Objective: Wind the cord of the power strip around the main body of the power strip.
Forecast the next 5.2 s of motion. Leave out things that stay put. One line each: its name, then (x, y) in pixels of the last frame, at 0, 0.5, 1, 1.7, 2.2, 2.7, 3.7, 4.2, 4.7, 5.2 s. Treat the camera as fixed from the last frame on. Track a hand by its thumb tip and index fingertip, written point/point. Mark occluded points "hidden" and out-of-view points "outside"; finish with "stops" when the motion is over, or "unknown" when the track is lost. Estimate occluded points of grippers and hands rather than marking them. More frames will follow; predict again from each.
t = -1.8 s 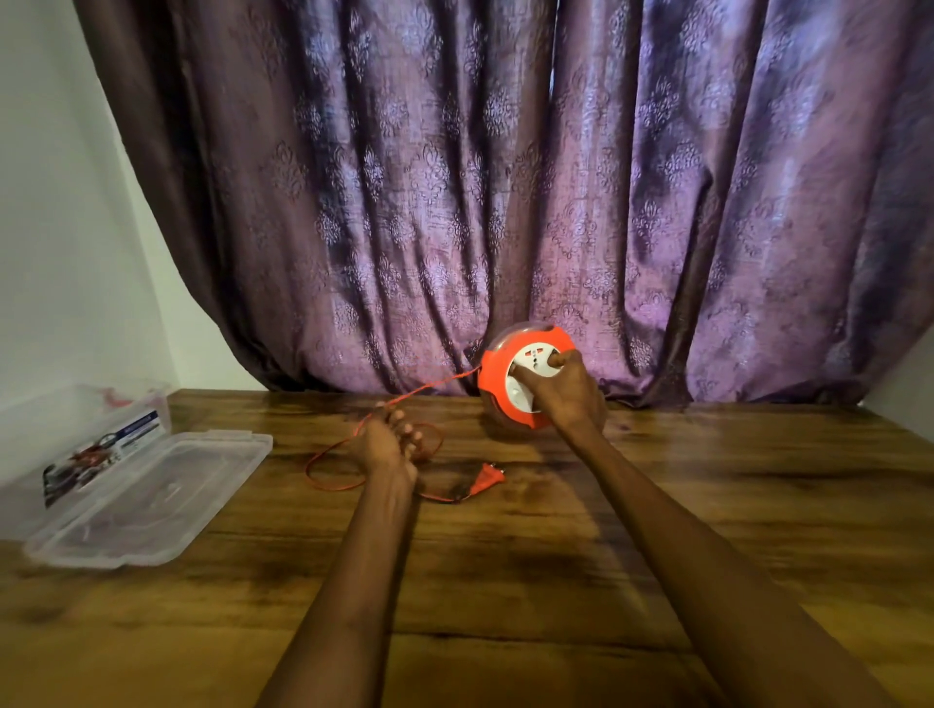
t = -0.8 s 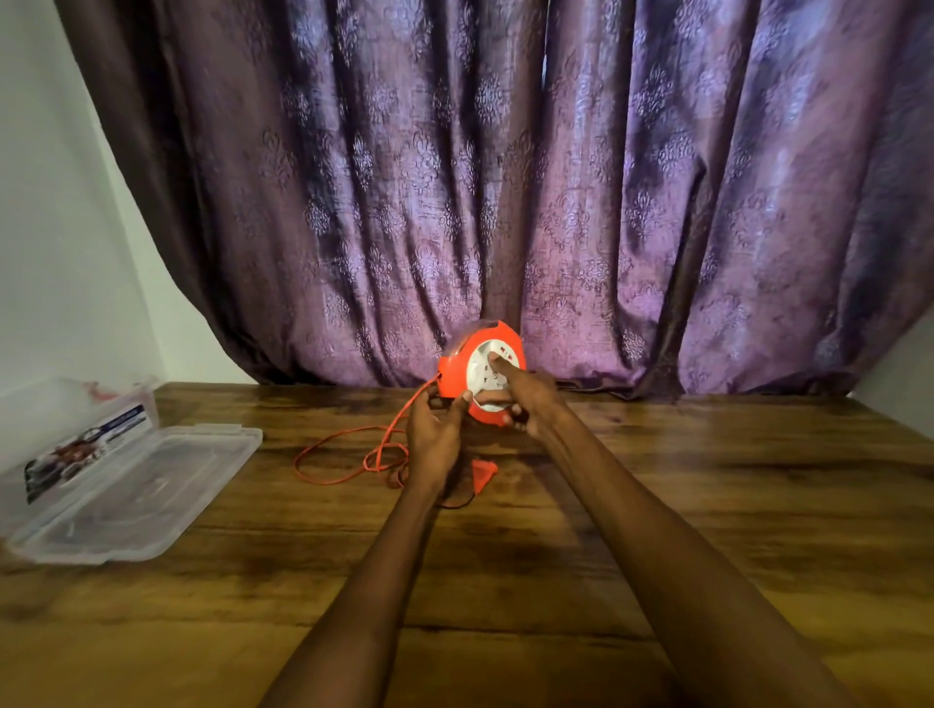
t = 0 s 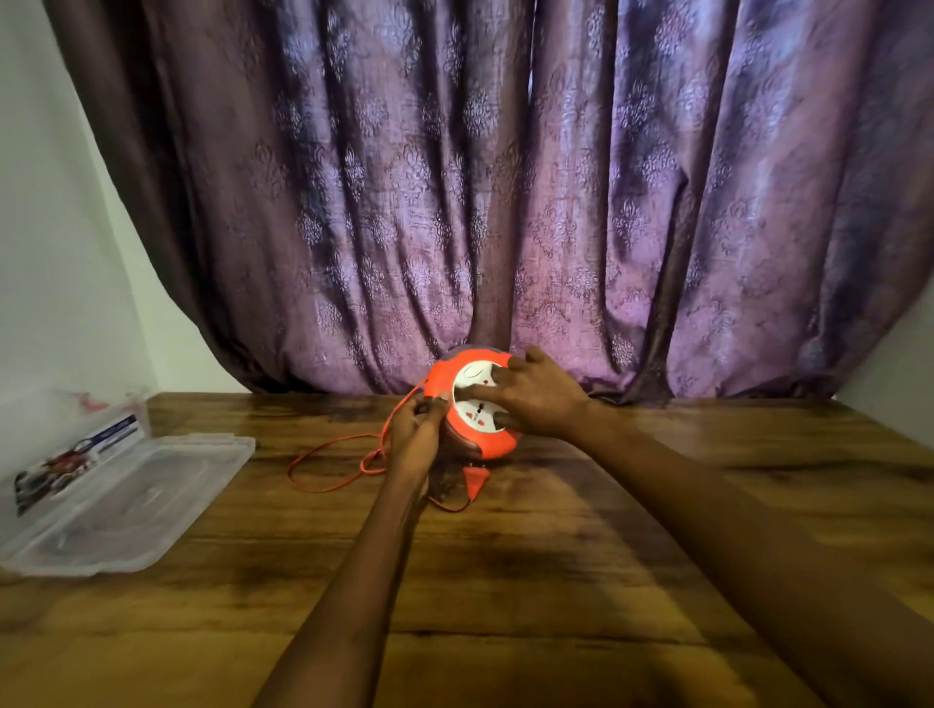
orange and white power strip reel with cord: (476, 403) (483, 391) (463, 399) (484, 420) (509, 380) (502, 399) (539, 379) (531, 393) (539, 411) (559, 431)
left hand: (445, 399)/(449, 400) (463, 406)/(447, 397) (432, 402)/(434, 401) (456, 402)/(464, 408) (427, 388)/(436, 390) (417, 382)/(417, 362) (425, 375)/(432, 375) (399, 397)/(403, 394) (468, 375)/(461, 399) (497, 388)/(489, 405)
right hand: (500, 413)/(465, 390) (470, 379)/(491, 389) (495, 399)/(490, 388) (514, 431)/(475, 419) (545, 405)/(506, 378) (542, 407)/(502, 401) (579, 408)/(536, 380) (574, 431)/(534, 403) (574, 430)/(532, 411) (597, 448)/(559, 432)

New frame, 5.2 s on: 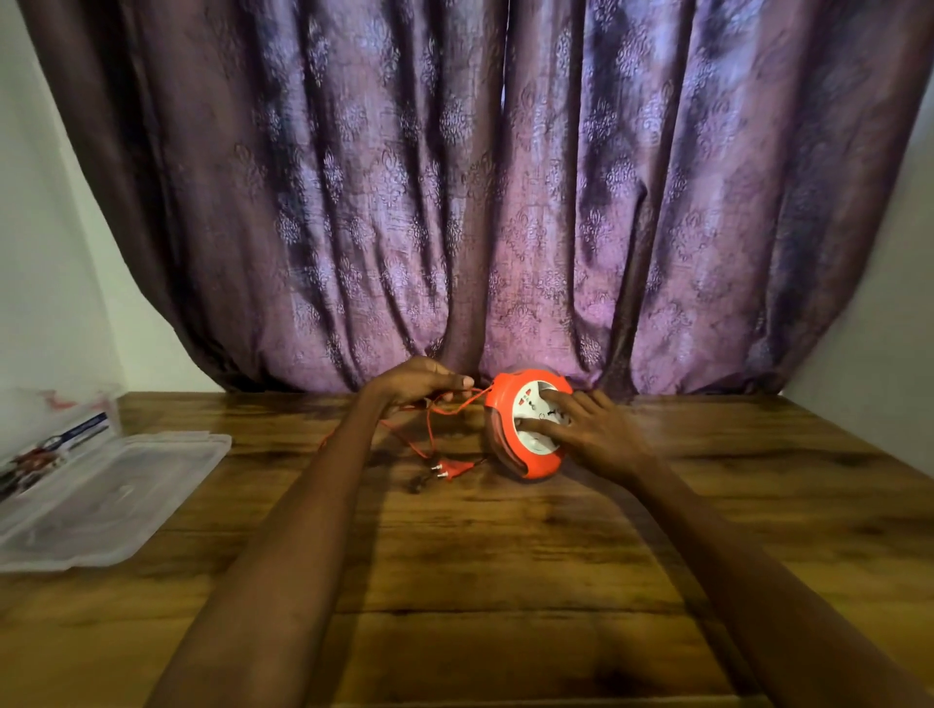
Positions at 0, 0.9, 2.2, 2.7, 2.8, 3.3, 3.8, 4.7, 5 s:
orange and white power strip reel with cord: (528, 422) (481, 383) (476, 380) (479, 386) (475, 386) (446, 402) (459, 397) (440, 398) (450, 403)
left hand: (471, 382)/(463, 398) (311, 407)/(311, 405) (454, 396)/(444, 390) (451, 408)/(440, 401) (448, 407)/(440, 397) (413, 401)/(416, 408) (430, 399)/(432, 406) (408, 397)/(414, 402) (418, 397)/(416, 413)
right hand: (563, 438)/(528, 423) (491, 412)/(475, 374) (475, 402)/(479, 357) (472, 369)/(477, 392) (474, 367)/(476, 397) (469, 423)/(444, 415) (465, 422)/(451, 380) (466, 411)/(439, 397) (485, 417)/(446, 406)

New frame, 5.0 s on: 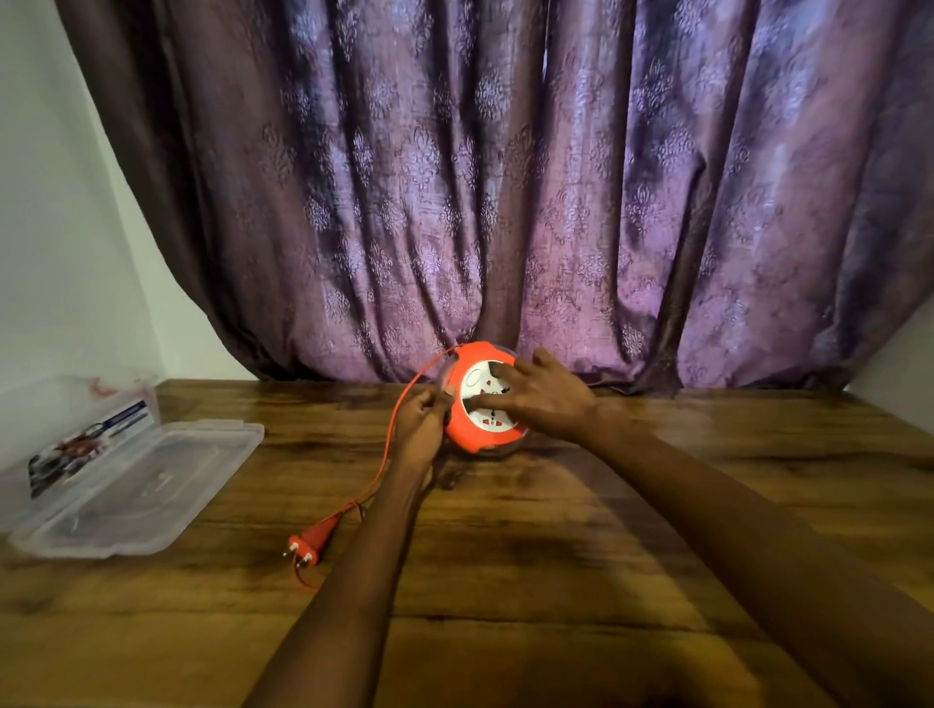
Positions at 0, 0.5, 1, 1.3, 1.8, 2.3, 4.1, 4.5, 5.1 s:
orange and white power strip reel with cord: (485, 397) (481, 387) (518, 377) (533, 361) (538, 360) (529, 381) (485, 449) (492, 452) (497, 396)
left hand: (452, 391)/(450, 407) (459, 396)/(452, 386) (440, 377)/(457, 395) (445, 413)/(448, 404) (392, 411)/(391, 432) (367, 449)/(339, 439) (456, 416)/(466, 412) (468, 416)/(476, 415) (470, 397)/(475, 393)
right hand: (521, 412)/(480, 400) (470, 392)/(501, 369) (506, 377)/(535, 363) (517, 364)/(550, 341) (524, 361)/(554, 345) (513, 381)/(544, 364) (524, 427)/(495, 413) (531, 440)/(513, 425) (487, 415)/(496, 361)

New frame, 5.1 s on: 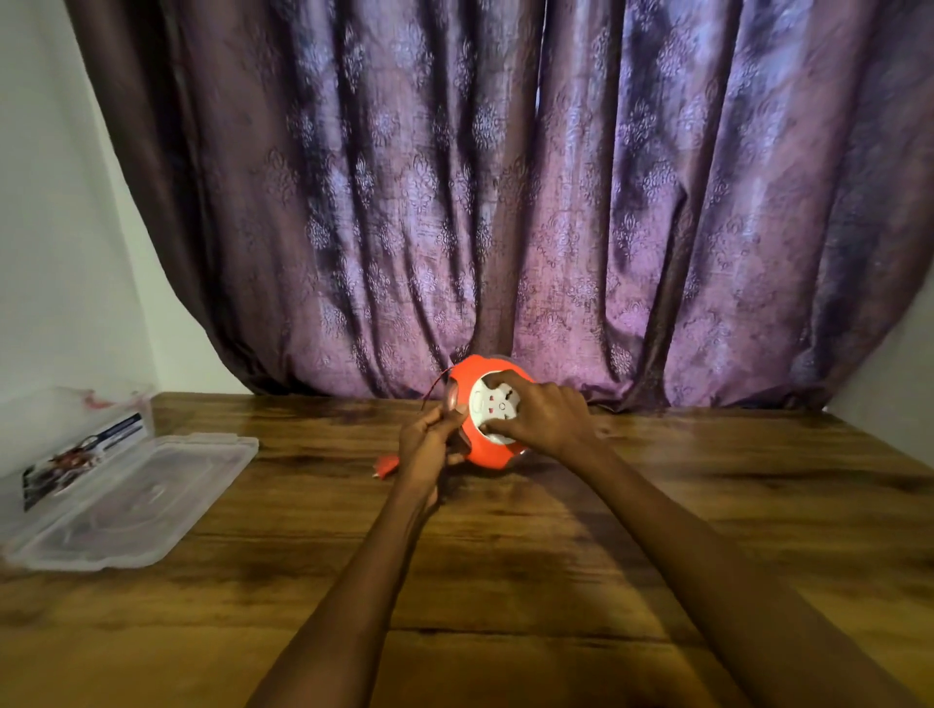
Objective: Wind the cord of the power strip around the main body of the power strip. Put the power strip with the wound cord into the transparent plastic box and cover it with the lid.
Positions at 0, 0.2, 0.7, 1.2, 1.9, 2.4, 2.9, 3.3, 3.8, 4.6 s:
orange and white power strip reel with cord: (490, 412) (484, 396) (470, 405) (485, 427) (476, 415) (434, 441) (293, 450) (283, 483) (311, 450) (555, 362)
transparent plastic box with red latches: (58, 455) (58, 455) (58, 455) (58, 455) (58, 455) (58, 455) (58, 455) (10, 454) (53, 382) (502, 448)
left hand: (464, 412)/(469, 408) (467, 409)/(463, 392) (439, 410)/(446, 407) (450, 410)/(458, 410) (447, 414)/(452, 409) (398, 416)/(408, 420) (60, 458)/outside (25, 476)/outside (31, 414)/(11, 418) (432, 442)/(426, 439)
right hand: (481, 430)/(489, 378) (471, 400)/(504, 370) (497, 394)/(500, 388) (507, 425)/(472, 430) (494, 440)/(468, 400) (454, 410)/(449, 420) (330, 429)/(328, 447) (317, 453)/(332, 462) (352, 430)/(361, 439) (592, 357)/(593, 361)

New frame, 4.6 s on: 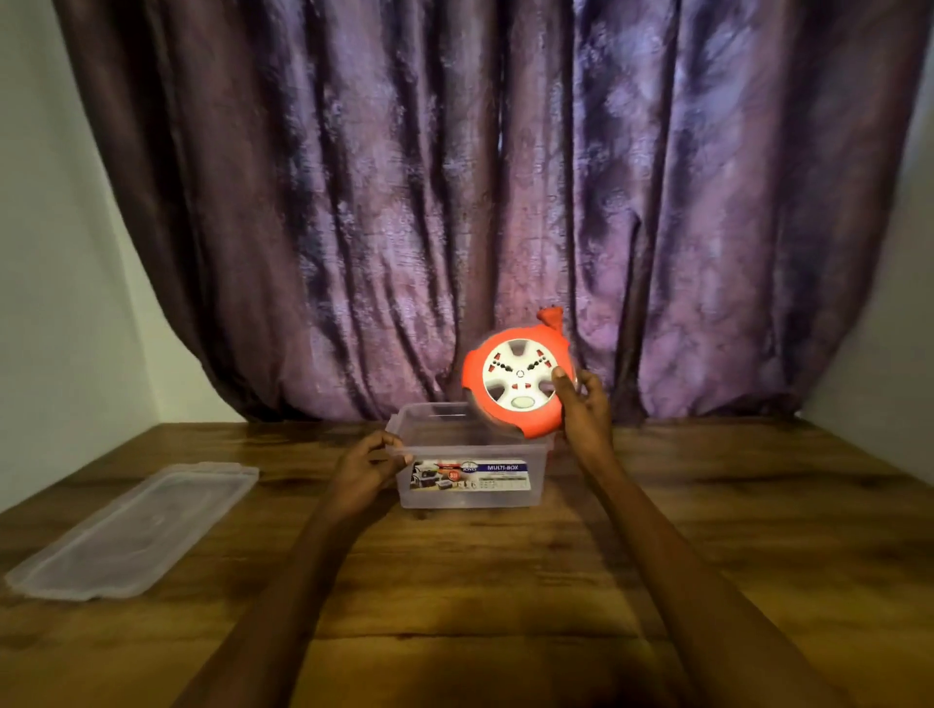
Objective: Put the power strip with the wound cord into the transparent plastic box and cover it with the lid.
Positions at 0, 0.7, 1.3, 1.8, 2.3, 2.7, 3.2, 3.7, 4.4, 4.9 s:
orange and white power strip reel with cord: (520, 378) (504, 413) (487, 448) stops
transparent plastic lid: (139, 528) (139, 528) (139, 528) (139, 528) (139, 528) (145, 522) (394, 388) (483, 363) (486, 421) (486, 428)
left hand: (411, 458)/(405, 456) (415, 440)/(421, 422) (416, 441)/(409, 422) (416, 442)/(404, 422) (327, 471)/(296, 466) (229, 509)/(204, 511) (397, 436)/(393, 419) (373, 372)/(384, 355) (400, 411)/(414, 420) (406, 419)/(417, 433)
right hand: (556, 372)/(559, 375) (509, 390)/(508, 371) (485, 421)/(489, 405) (498, 440)/(498, 411) (479, 403)/(473, 401) (440, 412)/(436, 418) (463, 407)/(457, 358) (550, 366)/(559, 352) (563, 409)/(555, 404) (566, 427)/(554, 432)

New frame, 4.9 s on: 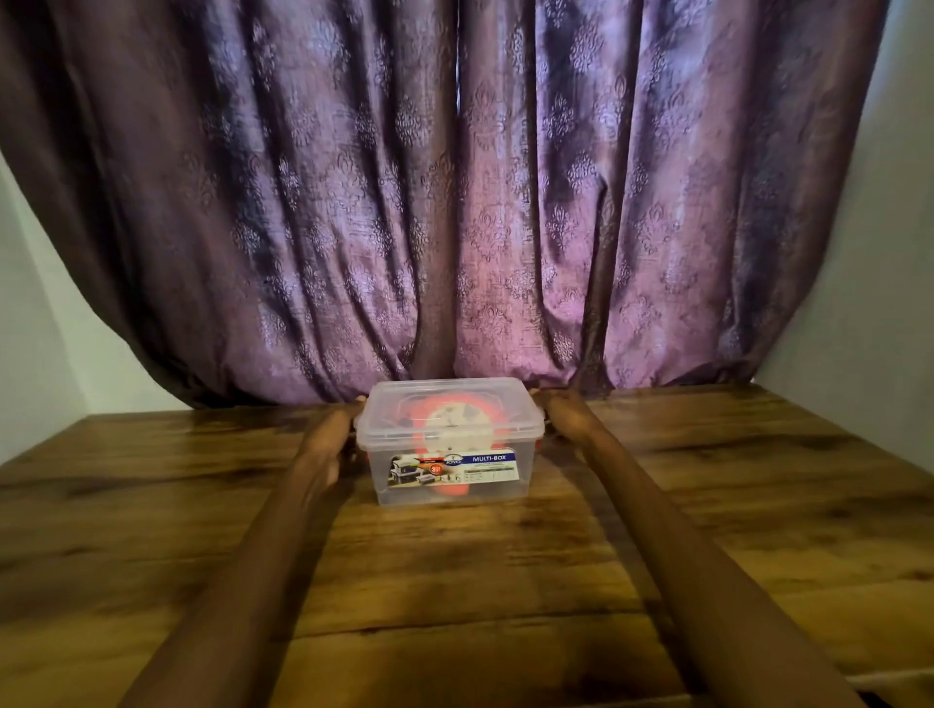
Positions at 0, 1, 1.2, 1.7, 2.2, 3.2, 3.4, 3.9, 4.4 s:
orange and white power strip reel with cord: (458, 434) (458, 434) (458, 434) (458, 434) (458, 434) (162, 453) (48, 469) outside outside
transparent plastic box with red latches: (451, 451) (453, 452) (452, 453) (449, 453) (450, 451) (157, 479) (39, 496) outside outside
transparent plastic lid: (451, 409) (452, 413) (450, 412) (448, 412) (449, 413) (143, 435) (23, 451) outside outside
left hand: (365, 401)/(378, 415) (369, 406)/(379, 414) (367, 410)/(371, 419) (381, 429)/(379, 409) (372, 421)/(385, 400) (138, 494)/(105, 486) (8, 518)/outside outside outside
right hand: (534, 403)/(522, 409) (532, 401)/(527, 409) (512, 408)/(509, 394) (513, 417)/(508, 400) (515, 417)/(507, 390) (241, 443)/(251, 408) (132, 457)/(151, 414) (11, 462)/(42, 418) outside/(28, 407)

